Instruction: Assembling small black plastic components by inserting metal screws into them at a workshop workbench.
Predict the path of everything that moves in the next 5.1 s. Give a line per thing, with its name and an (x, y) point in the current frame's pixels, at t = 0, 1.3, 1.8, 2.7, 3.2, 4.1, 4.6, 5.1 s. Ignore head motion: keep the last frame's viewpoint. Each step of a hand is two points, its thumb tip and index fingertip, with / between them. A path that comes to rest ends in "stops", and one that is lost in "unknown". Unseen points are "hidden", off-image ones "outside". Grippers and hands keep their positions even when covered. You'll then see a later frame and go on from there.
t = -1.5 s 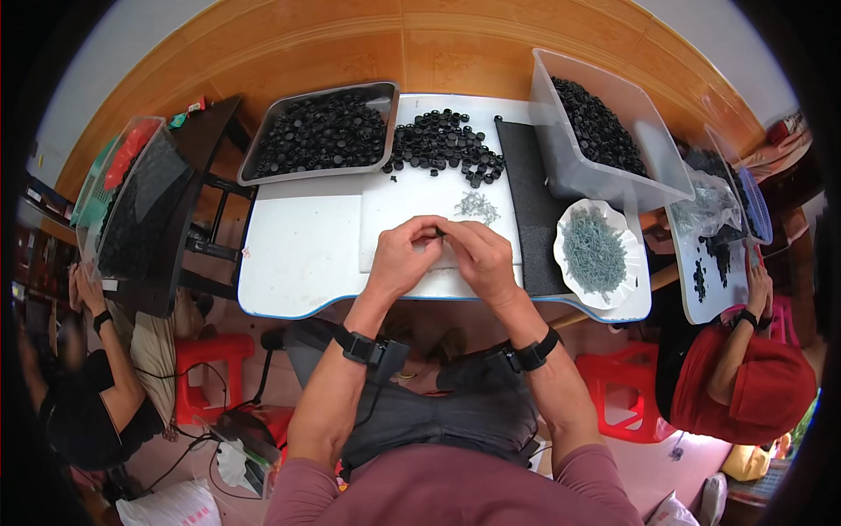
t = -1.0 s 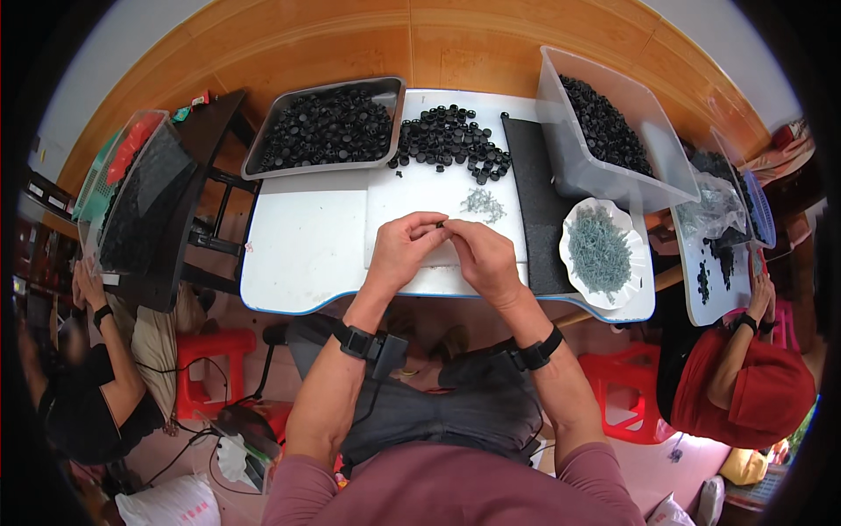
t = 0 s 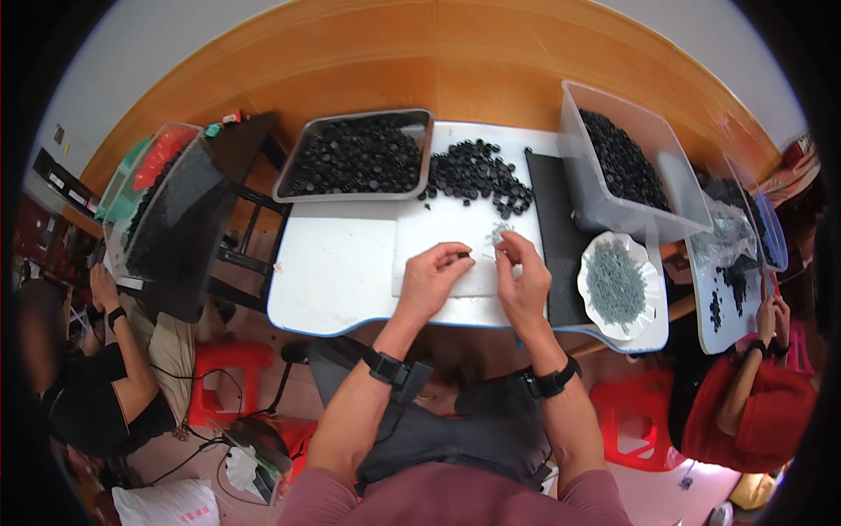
small black plastic insert: hidden (455, 199) (447, 231) (464, 253) (468, 259) (468, 256) (466, 253) (479, 258)
left hand: (470, 263)/(468, 254) (465, 203)/(450, 196) (450, 237)/(443, 232) (467, 261)/(464, 246) (471, 265)/(469, 252) (471, 261)/(467, 247) (470, 259)/(464, 248) (471, 256)/(472, 252)
right hand: (502, 252)/(505, 234) (511, 243)/(514, 231) (492, 252)/(495, 246) (485, 253)/(483, 243) (479, 256)/(482, 251) (480, 260)/(481, 253) (480, 263)/(475, 253) (480, 266)/(485, 254)

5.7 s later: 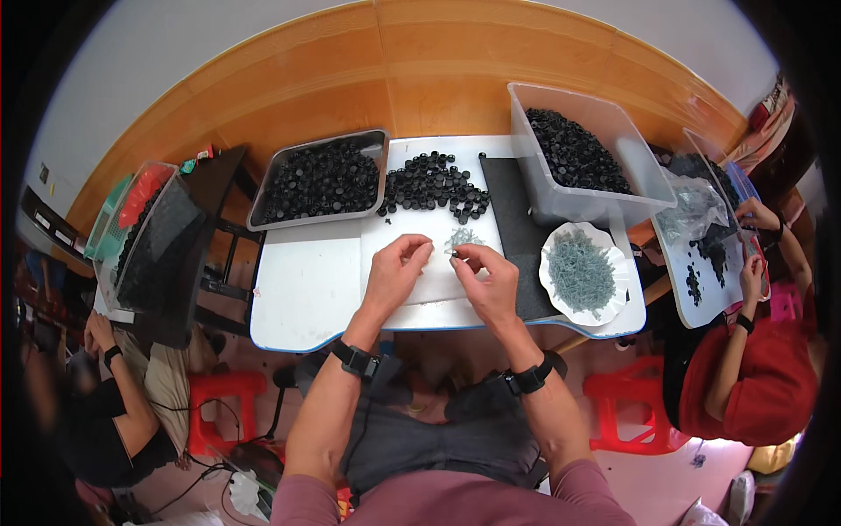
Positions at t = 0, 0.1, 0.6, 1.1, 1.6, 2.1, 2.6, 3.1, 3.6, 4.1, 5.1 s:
small black plastic insert: (455, 255) (462, 254) (474, 248) (474, 248) (472, 249) (468, 250) (435, 269) stops
round black plastic cap: hidden hidden hidden hidden hidden (360, 267) (425, 266) (430, 268) stops
handful of black plastic caps: hidden hidden (466, 206) (419, 236) (406, 245) stops
left hand: (429, 248)/(432, 247) (430, 234)/(428, 224) (466, 218)/(470, 206) (425, 241)/(425, 236) (392, 268)/(379, 240) (362, 276)/(355, 262) (431, 275)/(425, 259) (432, 278)/(428, 262) stops
right hand: (453, 263)/(456, 251) (462, 261)/(467, 248) (474, 254)/(481, 244) (471, 254)/(479, 243) (469, 254)/(475, 244) (469, 255)/(473, 244) (442, 275)/(442, 264) stops

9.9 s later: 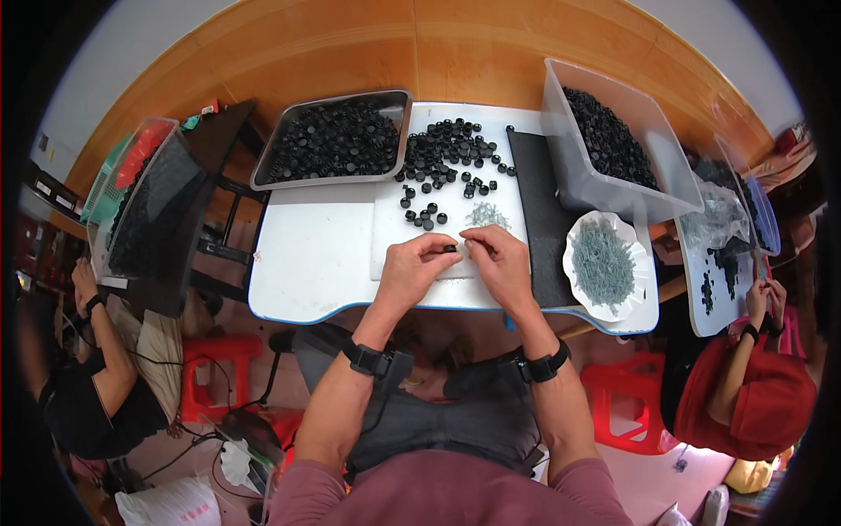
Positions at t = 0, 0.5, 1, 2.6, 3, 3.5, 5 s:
small black plastic insert: hidden hidden hidden (411, 226) (406, 227) (401, 230) (435, 242)
small gray screw: hidden hidden hidden hidden hidden (506, 219) (452, 230)
left hand: (454, 256)/(452, 246) (404, 190)/(400, 174) (408, 226)/(404, 214) (411, 233)/(406, 223) (408, 233)/(405, 220) (405, 234)/(404, 226) (436, 246)/(434, 231)
right hand: (472, 241)/(465, 235) (473, 243)/(467, 237) (472, 240)/(465, 234) (471, 244)/(465, 237) (474, 242)/(468, 235) (513, 227)/(513, 217) (457, 234)/(451, 222)

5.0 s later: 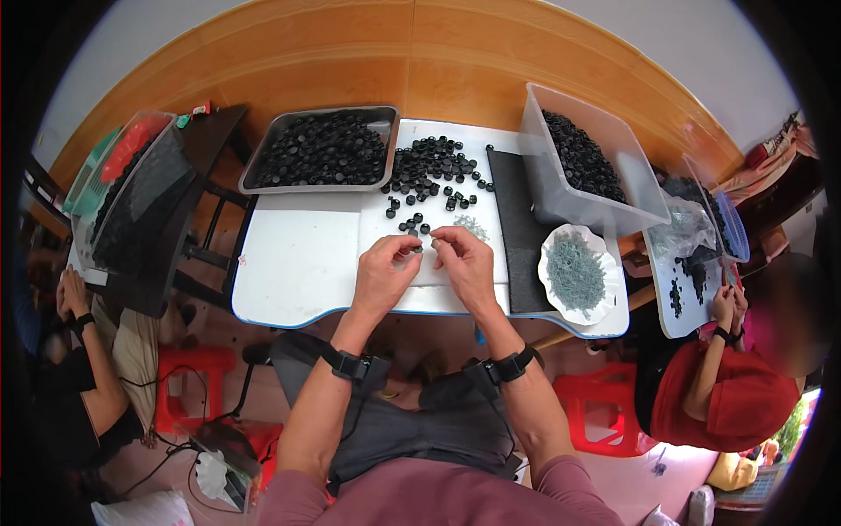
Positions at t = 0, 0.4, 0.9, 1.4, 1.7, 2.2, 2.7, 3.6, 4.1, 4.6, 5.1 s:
round black plastic cap: hidden hidden hidden hidden hidden hidden hidden (402, 238) (414, 246) stops
right hand: (438, 244)/(432, 232) (434, 247)/(432, 243) (431, 248)/(431, 245) (430, 254)/(428, 246) (429, 257)/(431, 243) (427, 256)/(431, 245) (430, 256)/(428, 246) stops

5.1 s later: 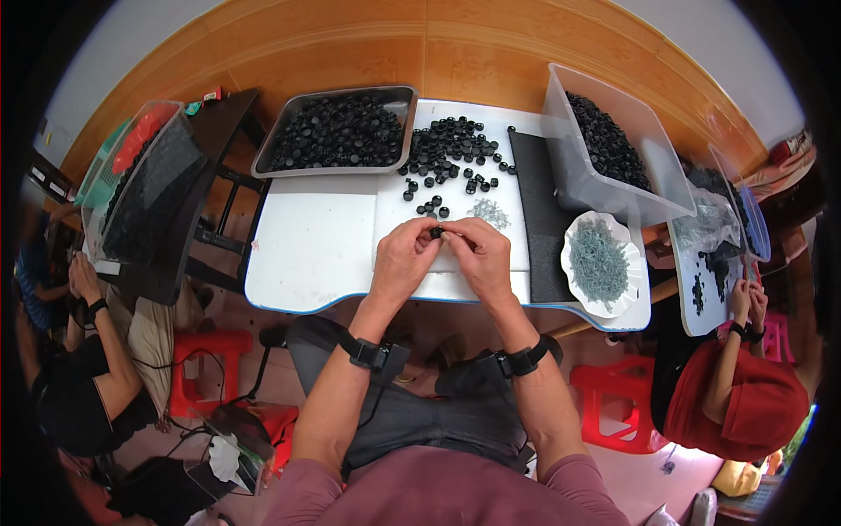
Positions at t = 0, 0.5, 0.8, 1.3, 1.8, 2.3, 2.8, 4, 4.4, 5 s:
left hand: (437, 241)/(434, 222) (441, 241)/(435, 225) (440, 239)/(434, 225) (436, 242)/(433, 228) (436, 242)/(433, 229) (437, 246)/(437, 230) (435, 244)/(437, 235) (437, 248)/(438, 234) (441, 251)/(439, 240) (386, 150)/(375, 115)
right hand: (448, 235)/(446, 225) (449, 234)/(447, 227) (448, 236)/(447, 229) (446, 238)/(445, 232) (446, 241)/(444, 234) (446, 243)/(440, 235) (447, 243)/(438, 236) (449, 235)/(444, 229) (454, 236)/(450, 231) (474, 220)/(472, 214)

